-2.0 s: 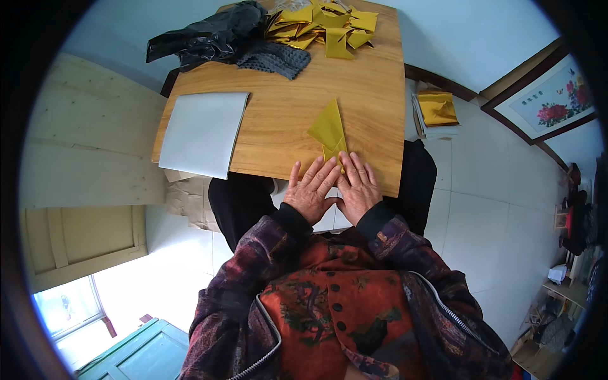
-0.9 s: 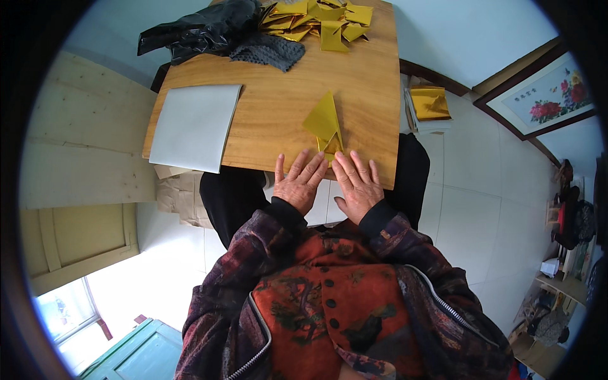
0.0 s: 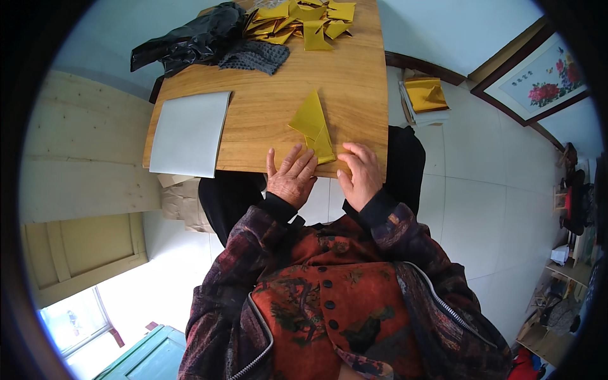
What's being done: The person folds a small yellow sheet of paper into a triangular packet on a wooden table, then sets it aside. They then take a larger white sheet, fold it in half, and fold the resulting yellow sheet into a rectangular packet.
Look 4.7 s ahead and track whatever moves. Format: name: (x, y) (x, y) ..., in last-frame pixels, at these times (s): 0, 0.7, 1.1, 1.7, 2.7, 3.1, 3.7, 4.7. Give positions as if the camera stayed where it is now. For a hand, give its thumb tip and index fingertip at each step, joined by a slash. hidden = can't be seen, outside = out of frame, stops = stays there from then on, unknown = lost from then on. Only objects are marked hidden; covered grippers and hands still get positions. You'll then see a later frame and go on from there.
left hand: (312, 180)/(315, 158) (319, 184)/(320, 154) (318, 181)/(320, 154) (315, 180)/(318, 157) (314, 169)/(321, 147) (321, 168)/(324, 150) (319, 167)/(317, 154) (321, 167)/(323, 148)
right hand: (342, 172)/(342, 158) (340, 163)/(340, 158) (336, 165)/(336, 164) (335, 155)/(338, 151) (329, 166)/(333, 163) (331, 168)/(331, 162) (332, 168)/(337, 166) (330, 169)/(337, 169)

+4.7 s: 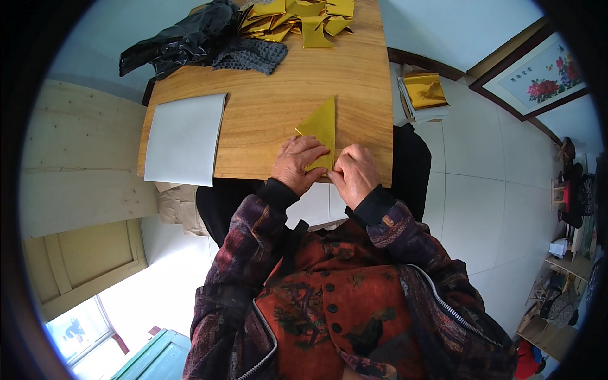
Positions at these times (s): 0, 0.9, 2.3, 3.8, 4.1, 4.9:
left hand: (323, 171)/(325, 151) (324, 171)/(327, 152) (305, 205)/(306, 179) (317, 193)/(329, 169) (310, 189)/(322, 169) (302, 176)/(310, 164)
right hand: (333, 173)/(340, 173) (325, 180)/(328, 158) (335, 189)/(323, 149) (338, 181)/(321, 150) (339, 182)/(321, 151) (332, 181)/(322, 147)

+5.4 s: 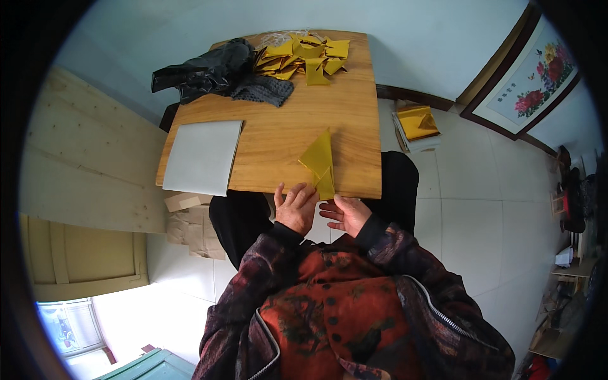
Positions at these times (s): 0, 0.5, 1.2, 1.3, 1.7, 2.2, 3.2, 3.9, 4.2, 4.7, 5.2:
folded gold foil paper: (320, 166) (312, 186) (288, 190) (288, 192) (301, 189) (323, 187) (345, 193) (329, 176) (329, 174) (328, 174) (332, 188)
left hand: (310, 205)/(316, 195) (306, 207)/(309, 194) (294, 191)/(301, 185) (295, 190)/(307, 180) (318, 210)/(316, 198) (321, 213)/(320, 198) (283, 181)/(287, 170) (319, 174)/(325, 155) (319, 175)/(325, 156) (317, 175)/(325, 155) (321, 191)/(327, 168)
right hand: (335, 193)/(326, 200) (337, 197)/(330, 201) (315, 214)/(316, 220) (317, 211)/(316, 218) (324, 208)/(318, 209) (329, 206)/(330, 206) (337, 185)/(338, 175) (345, 181)/(335, 165) (336, 201)/(329, 174) (333, 212)/(321, 187) (349, 205)/(331, 194)

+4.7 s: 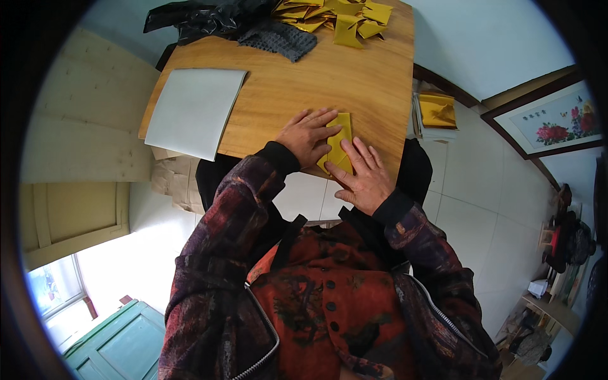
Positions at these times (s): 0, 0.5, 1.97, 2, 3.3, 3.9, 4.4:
folded gold foil paper: (337, 151) (339, 168) (339, 165) (339, 165) (342, 155) stops
left hand: (324, 149)/(338, 128) (326, 168)/(338, 144) (311, 173)/(345, 143) (311, 173)/(345, 143) (320, 169)/(344, 146) (316, 168)/(344, 138) (320, 163)/(343, 147)
right hand: (335, 195)/(327, 165) (354, 191)/(337, 175) (351, 191)/(340, 178) (350, 191)/(340, 178) (350, 171)/(354, 170) (349, 167)/(354, 164) (347, 166)/(354, 168)

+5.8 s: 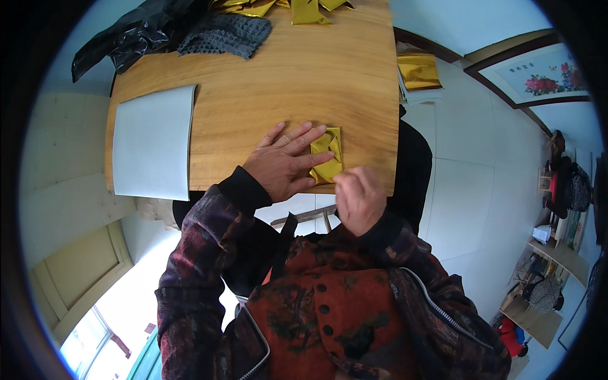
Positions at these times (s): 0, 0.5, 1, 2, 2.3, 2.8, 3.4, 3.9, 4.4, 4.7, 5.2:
left hand: (311, 181)/(331, 156) (311, 184)/(326, 154) (307, 172)/(329, 149) (314, 164)/(332, 146) (306, 162)/(322, 146) (304, 168)/(321, 145) (305, 171)/(321, 145) (307, 173)/(325, 145) (305, 164)/(328, 145) (309, 157)/(331, 143) (305, 155)/(326, 143)
right hand: (338, 186)/(337, 175) (321, 206)/(315, 177) (325, 201)/(316, 175) (329, 206)/(307, 183) (313, 238)/(298, 225) (321, 210)/(311, 188) (323, 214)/(315, 188) (317, 213)/(313, 178) (319, 205)/(304, 179) (317, 206)/(298, 182) (318, 212)/(300, 182)

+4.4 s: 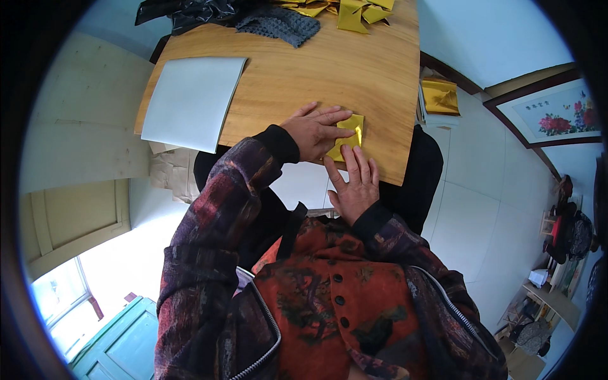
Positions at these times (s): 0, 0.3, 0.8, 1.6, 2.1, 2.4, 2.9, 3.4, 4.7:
folded gold foil paper: (348, 138) (350, 138) (348, 137) (349, 169) (334, 171) (335, 174) (324, 176) (320, 187) (326, 182)
left hand: (327, 148)/(351, 135) (332, 143)/(353, 134) (328, 141)/(349, 134) (297, 159)/(294, 129) (339, 223)/(328, 223) (334, 222)/(329, 224) (330, 210)/(326, 205) (300, 194)/(304, 160) (311, 189)/(307, 165)
right hand: (332, 191)/(325, 159) (330, 191)/(319, 161) (330, 197)/(320, 162) (363, 177)/(357, 175) (358, 183)/(352, 176) (353, 188)/(350, 182) (347, 182)/(344, 182) (341, 184)/(337, 179) (348, 164)/(350, 170)

